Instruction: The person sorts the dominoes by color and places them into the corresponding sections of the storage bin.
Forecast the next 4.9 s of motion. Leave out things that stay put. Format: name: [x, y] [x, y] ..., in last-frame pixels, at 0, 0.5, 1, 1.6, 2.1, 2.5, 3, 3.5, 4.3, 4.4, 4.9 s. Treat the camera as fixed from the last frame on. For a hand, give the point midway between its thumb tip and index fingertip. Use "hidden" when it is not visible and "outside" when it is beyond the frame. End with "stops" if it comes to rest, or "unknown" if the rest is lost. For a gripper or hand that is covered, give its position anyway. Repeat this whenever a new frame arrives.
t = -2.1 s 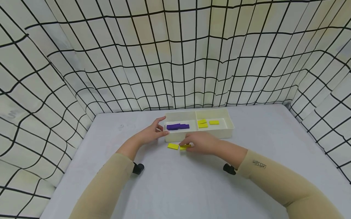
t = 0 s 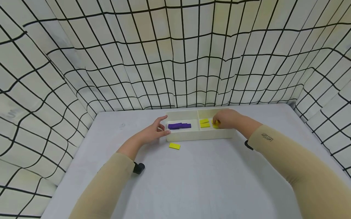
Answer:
right hand: [209, 125] [207, 124] [205, 123] [207, 123] [206, 128] [202, 136] [189, 145] [177, 148] [167, 149] stops

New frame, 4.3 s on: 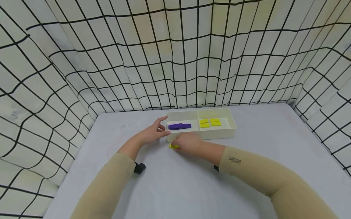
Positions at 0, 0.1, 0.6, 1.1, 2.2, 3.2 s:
yellow domino: [174, 147] [174, 147] [174, 147] [179, 144] [215, 123] [212, 120]
right hand: [167, 149] [167, 149] [167, 148] [172, 146] [207, 125] [202, 123]

